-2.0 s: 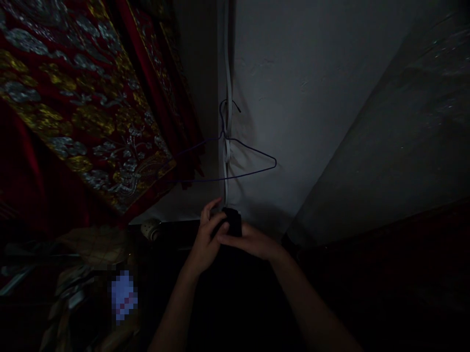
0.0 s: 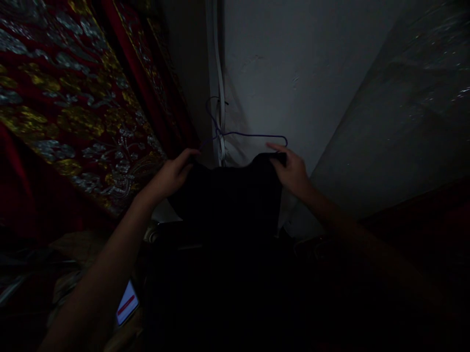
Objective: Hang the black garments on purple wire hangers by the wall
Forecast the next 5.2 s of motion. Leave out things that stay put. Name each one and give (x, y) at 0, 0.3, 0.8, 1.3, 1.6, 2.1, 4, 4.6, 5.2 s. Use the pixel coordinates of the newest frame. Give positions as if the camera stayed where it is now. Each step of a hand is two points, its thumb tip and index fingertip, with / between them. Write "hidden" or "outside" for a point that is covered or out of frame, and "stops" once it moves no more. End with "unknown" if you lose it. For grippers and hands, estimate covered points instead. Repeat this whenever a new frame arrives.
black garment: (229, 220) (228, 210) (241, 210) (234, 204) (235, 199) (223, 219) (214, 220) (223, 216) (226, 225)
purple wire hanger: (228, 150) (224, 146) (230, 146) (223, 147) (221, 139) (196, 154) (224, 151) stops
left hand: (194, 165)/(201, 153) (190, 159)/(195, 153) (188, 152)/(189, 158) (185, 150)/(189, 150) (190, 146)/(190, 149) (187, 152)/(193, 149) unknown
right hand: (269, 160)/(264, 146) (274, 142)/(275, 144) (281, 152)/(280, 160) unknown

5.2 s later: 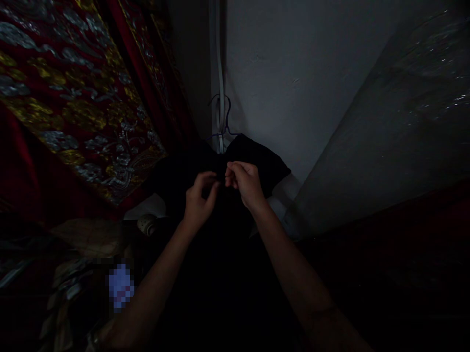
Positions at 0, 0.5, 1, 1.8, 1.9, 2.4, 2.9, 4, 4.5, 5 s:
black garment: (220, 220) (218, 221) (223, 227) (230, 243) (224, 243) (222, 221) (217, 220) (239, 218) (226, 209) (240, 213)
purple wire hanger: (222, 149) (222, 149) (222, 149) (222, 149) (222, 149) (239, 147) (234, 150) (226, 149) (223, 149) (239, 134)
left hand: (219, 187)/(220, 177) (204, 149)/(204, 149) (181, 203)/(180, 206) (215, 218)/(214, 220) (205, 209)/(204, 213) (176, 180)/(175, 185) (166, 180)/(159, 185) (199, 148)/(198, 147) (177, 154)/(180, 155) (192, 153)/(200, 152)
right hand: (227, 161)/(226, 173) (227, 179)/(226, 190) (225, 217)/(225, 229) (256, 162)/(250, 161) (246, 161)/(244, 171) (265, 167)/(274, 178) (257, 170)/(263, 181) unknown

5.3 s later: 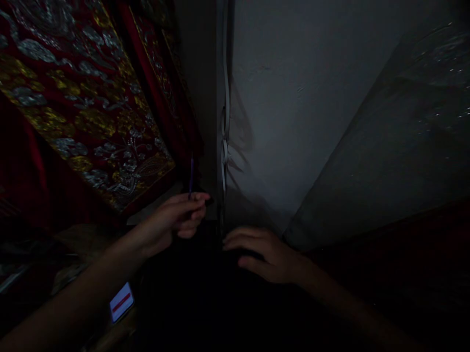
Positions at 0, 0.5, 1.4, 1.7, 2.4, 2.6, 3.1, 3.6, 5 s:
black garment: (213, 284) (209, 243) (232, 222) (230, 219) (226, 219) (227, 219) (226, 220) (225, 219) (214, 219)
purple wire hanger: (192, 191) (189, 192) (223, 159) stops
left hand: (208, 201)/(212, 202) (184, 174)/(181, 177) (225, 224)/(224, 225) (228, 240)/(227, 227) (223, 244)/(223, 237) (225, 246)/(224, 238) (224, 246)/(224, 239) (223, 243)/(223, 239) (165, 206)/(165, 210)
right hand: (237, 256)/(224, 245) (260, 183)/(257, 188) (293, 180)/(294, 177) (235, 235)/(237, 239) (225, 236)/(228, 246) (228, 236)/(229, 246) (228, 235)/(231, 248) (228, 216)/(226, 222) (225, 227)/(225, 234)

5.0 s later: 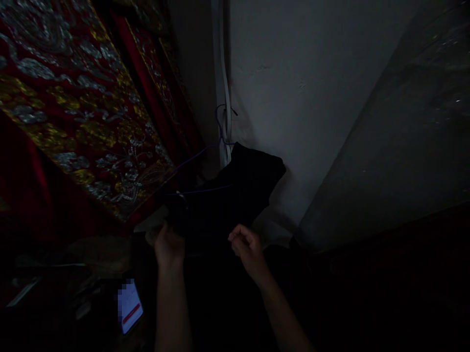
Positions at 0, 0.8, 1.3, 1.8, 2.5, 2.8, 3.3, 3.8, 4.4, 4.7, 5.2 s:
black garment: (220, 225) (231, 276) (224, 239) (223, 238) (223, 238) (235, 225) (241, 221) (236, 222) (235, 227) (249, 227) (247, 224)
left hand: (170, 214)/(170, 217) (219, 233)/(237, 239) (195, 227)/(194, 227) (184, 191)/(184, 197) (189, 162)/(191, 166) (191, 161)/(192, 166) (170, 153)/(178, 172) (164, 151)/(170, 157) (193, 130)/(192, 144) (198, 143)/(198, 156) (199, 144)/(189, 161)
right hand: (232, 234)/(233, 241) (237, 244)/(236, 250) (243, 175)/(244, 183) (249, 187)/(253, 192) (260, 183)/(251, 176) (276, 163)/(277, 154) (279, 166)/(278, 170) (274, 163)/(270, 161) (284, 176)/(277, 173) (294, 171)/(289, 174) (270, 157)/(270, 167)

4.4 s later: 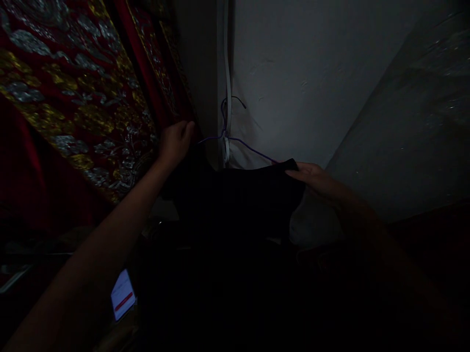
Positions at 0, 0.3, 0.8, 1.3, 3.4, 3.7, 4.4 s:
black garment: (231, 220) (244, 220) (243, 218) (231, 214) (221, 221) (219, 215) (231, 221)
purple wire hanger: (226, 154) (229, 152) (228, 152) (223, 153) (230, 156) (237, 151) (237, 151)
left hand: (193, 123)/(192, 137) (197, 136)/(197, 149) (199, 137)/(187, 154) (196, 153)/(195, 153) (196, 216)/(190, 211) (202, 229)/(201, 221) (227, 244)/(223, 234)
right hand: (282, 173)/(274, 170) (291, 167)/(287, 171) (269, 153)/(268, 163) (278, 160)/(258, 172) (253, 196)/(266, 157) (231, 210)/(232, 217) (229, 227)/(233, 246)

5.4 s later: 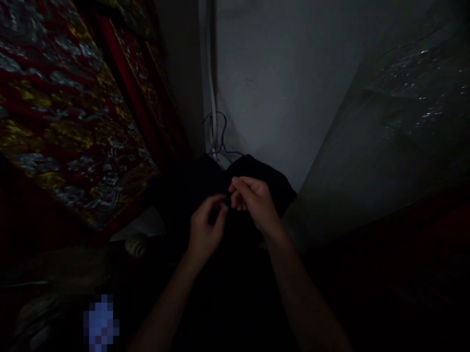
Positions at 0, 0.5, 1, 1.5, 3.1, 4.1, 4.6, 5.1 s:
black garment: (224, 230) (216, 233) (228, 228) (218, 237) (196, 276) (192, 278) (196, 273) (208, 253)
left hand: (226, 208)/(227, 197) (187, 155)/(191, 156) (185, 219)/(186, 221) (148, 236)/(151, 250) (172, 224)/(175, 219) (169, 230)/(166, 224) (180, 236)/(189, 219) (182, 243)/(184, 239)
right hand: (230, 177)/(230, 192) (224, 200)/(224, 211) (263, 221)/(263, 236) (245, 230)/(243, 246) unknown

